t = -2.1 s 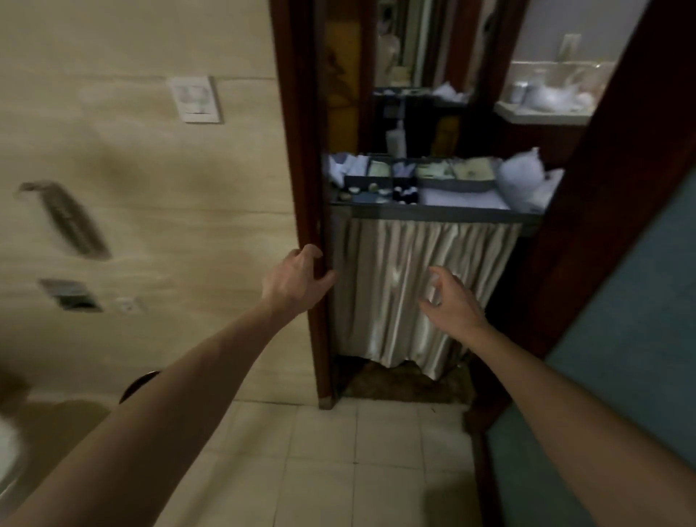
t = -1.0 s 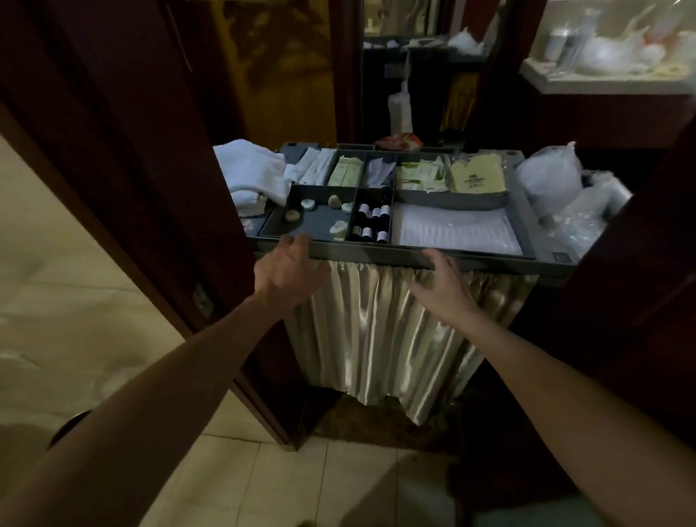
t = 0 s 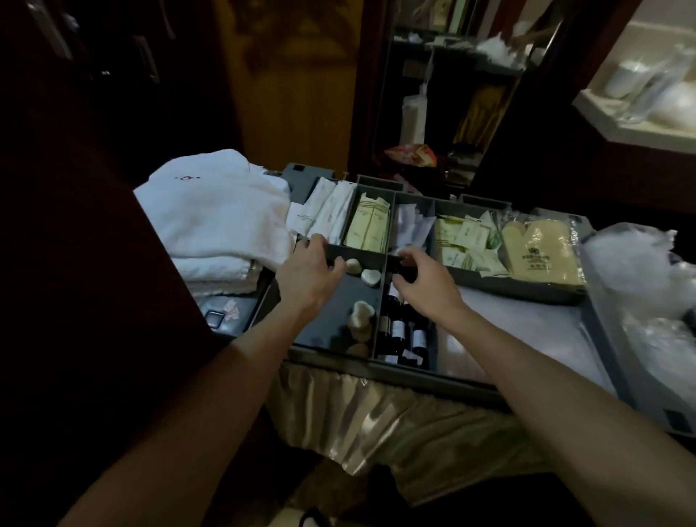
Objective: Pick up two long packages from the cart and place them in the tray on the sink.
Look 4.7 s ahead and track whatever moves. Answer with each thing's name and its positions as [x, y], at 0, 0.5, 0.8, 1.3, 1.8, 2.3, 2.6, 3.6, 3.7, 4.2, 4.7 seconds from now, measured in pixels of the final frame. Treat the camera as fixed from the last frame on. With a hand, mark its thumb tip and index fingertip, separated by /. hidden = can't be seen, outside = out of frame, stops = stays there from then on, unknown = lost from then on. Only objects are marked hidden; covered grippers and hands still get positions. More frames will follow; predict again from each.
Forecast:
long white package: hidden hidden hidden [334, 202] [330, 201] [315, 197] [308, 203] [324, 209] [328, 209] [331, 269] [307, 343]
long white package: hidden hidden hidden [347, 193] [347, 193] [342, 200] [341, 199] [354, 194] [366, 211] [387, 273] [380, 375]
left hand: [339, 255]/[322, 249] [329, 236]/[315, 227] [330, 222]/[315, 218] [331, 227]/[316, 222] [332, 214]/[324, 219] [315, 216]/[308, 222] [315, 220]/[312, 220] [328, 229]/[326, 230] [333, 232]/[328, 232] [355, 303]/[333, 290] [334, 395]/[317, 368]
right hand: [394, 274]/[399, 253] [368, 240]/[372, 228] [358, 238]/[360, 225] [358, 236]/[358, 225] [354, 230]/[355, 220] [332, 225]/[344, 223] [329, 224]/[337, 228] [353, 231]/[353, 223] [361, 242]/[363, 226] [375, 280]/[370, 276] [368, 368]/[365, 368]

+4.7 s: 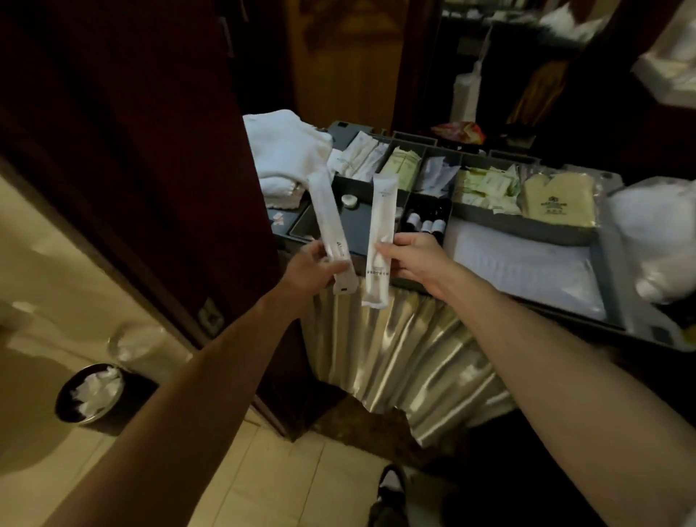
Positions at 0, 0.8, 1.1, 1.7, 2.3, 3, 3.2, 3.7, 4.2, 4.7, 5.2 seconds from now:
long white package: [332, 231] [175, 398] outside hidden hidden hidden hidden hidden hidden hidden hidden
long white package: [381, 241] [253, 409] outside hidden hidden hidden hidden hidden hidden hidden hidden
left hand: [348, 265]/[338, 251] [201, 445]/[191, 412] outside unknown
right hand: [375, 247]/[373, 247] [251, 421]/[255, 405] outside unknown

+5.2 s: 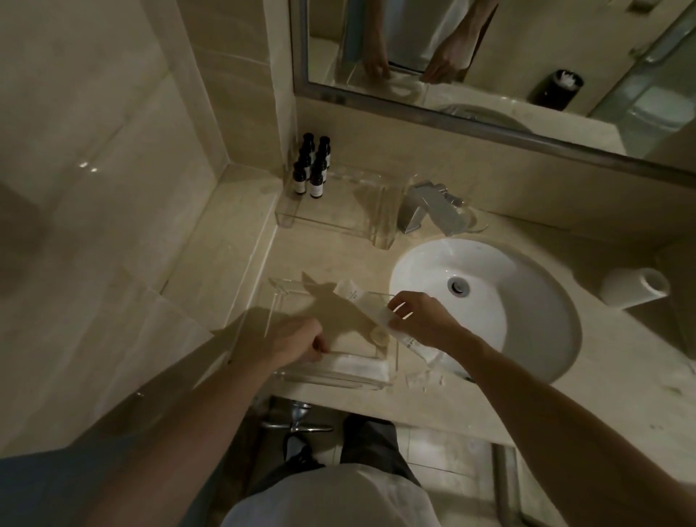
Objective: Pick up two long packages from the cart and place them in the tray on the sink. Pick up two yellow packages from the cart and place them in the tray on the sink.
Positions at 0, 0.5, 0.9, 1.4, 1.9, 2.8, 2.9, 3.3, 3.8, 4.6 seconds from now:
long white package: [386, 318] [350, 323] [326, 359] [328, 363] [328, 363] [351, 371] [351, 371] hidden hidden hidden
left hand: [322, 343]/[323, 350] [302, 297]/[299, 289] [304, 337]/[305, 335] [303, 347]/[302, 350] [306, 354]/[300, 354] [425, 318]/[419, 285] [462, 337]/[457, 299] outside unknown
right hand: [392, 321]/[389, 312] [357, 327]/[355, 317] [332, 356]/[327, 343] [356, 362]/[357, 350] [354, 363]/[356, 349] [471, 356]/[481, 318] [515, 388]/[531, 345] outside unknown

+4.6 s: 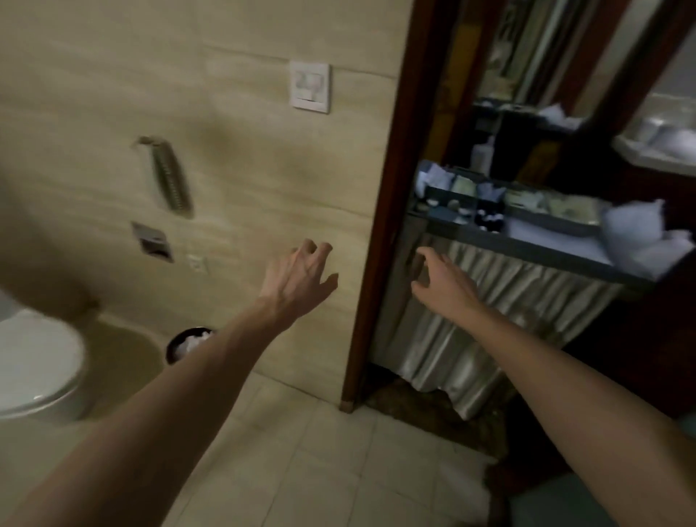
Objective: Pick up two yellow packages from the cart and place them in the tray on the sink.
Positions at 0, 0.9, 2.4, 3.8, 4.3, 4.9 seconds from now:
flat yellow package: hidden hidden [472, 176] [501, 181] [513, 182] [549, 203]
flat yellow package: hidden hidden hidden [470, 181] [489, 181] [502, 187]
left hand: [337, 272]/[328, 246] [484, 229]/[478, 217] [453, 187]/[449, 183] [466, 181]/[461, 184] [481, 177]/[475, 184] [489, 187]/[486, 188]
right hand: [412, 280]/[419, 248] [520, 244]/[525, 228] [460, 183]/[468, 188] [501, 187]/[502, 186] [512, 189]/[511, 191] [548, 207]/[547, 207]

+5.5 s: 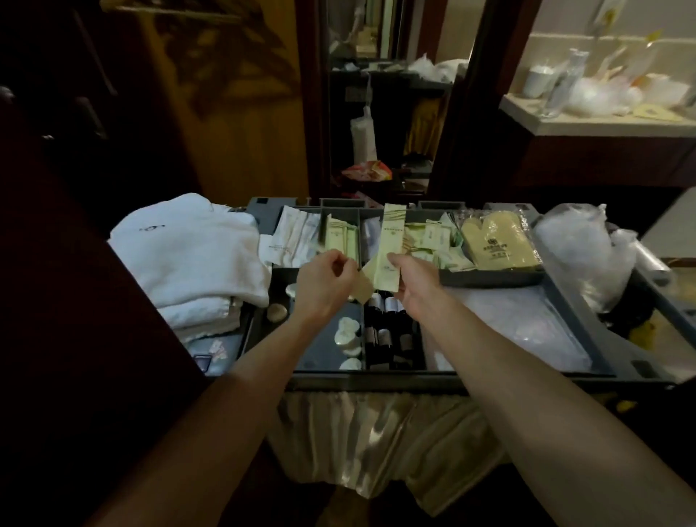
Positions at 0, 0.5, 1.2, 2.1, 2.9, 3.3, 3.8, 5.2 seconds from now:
flat yellow package: [389, 248] [406, 262] [461, 314] hidden hidden hidden hidden hidden
flat yellow package: [373, 269] [395, 288] [437, 341] outside hidden hidden hidden hidden
small yellow packet: hidden [341, 243] [355, 265] hidden hidden hidden hidden hidden
left hand: [350, 258]/[348, 272] [339, 261]/[328, 261] [438, 344]/[429, 342] outside unknown
right hand: [385, 262]/[385, 259] [404, 273]/[402, 274] [466, 327]/[462, 325] unknown

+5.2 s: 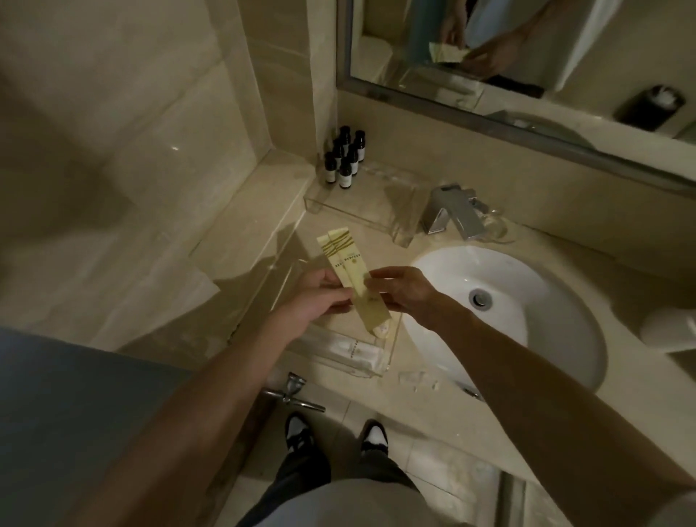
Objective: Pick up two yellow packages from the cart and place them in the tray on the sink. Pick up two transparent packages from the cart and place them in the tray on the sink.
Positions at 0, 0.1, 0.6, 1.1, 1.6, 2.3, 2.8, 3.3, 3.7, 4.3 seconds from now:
flat yellow package: [360, 279] [352, 279] [353, 314] [345, 309] [327, 306] [324, 317] [334, 323] hidden hidden hidden
flat yellow package: [348, 278] [349, 279] [350, 316] [343, 311] [326, 308] [323, 319] [332, 324] hidden hidden hidden
left hand: [352, 297]/[347, 288] [352, 294]/[347, 285] [313, 308]/[340, 286] [320, 305]/[323, 298] [306, 302]/[314, 287] [301, 302]/[304, 313] [353, 285]/[360, 279] [530, 383]/[538, 355] outside unknown
right hand: [364, 283]/[366, 278] [359, 280]/[360, 276] [360, 311]/[360, 305] [352, 305]/[351, 299] [349, 314]/[346, 295] [353, 316]/[346, 310] [409, 325]/[399, 305] [557, 469]/[568, 428] outside unknown

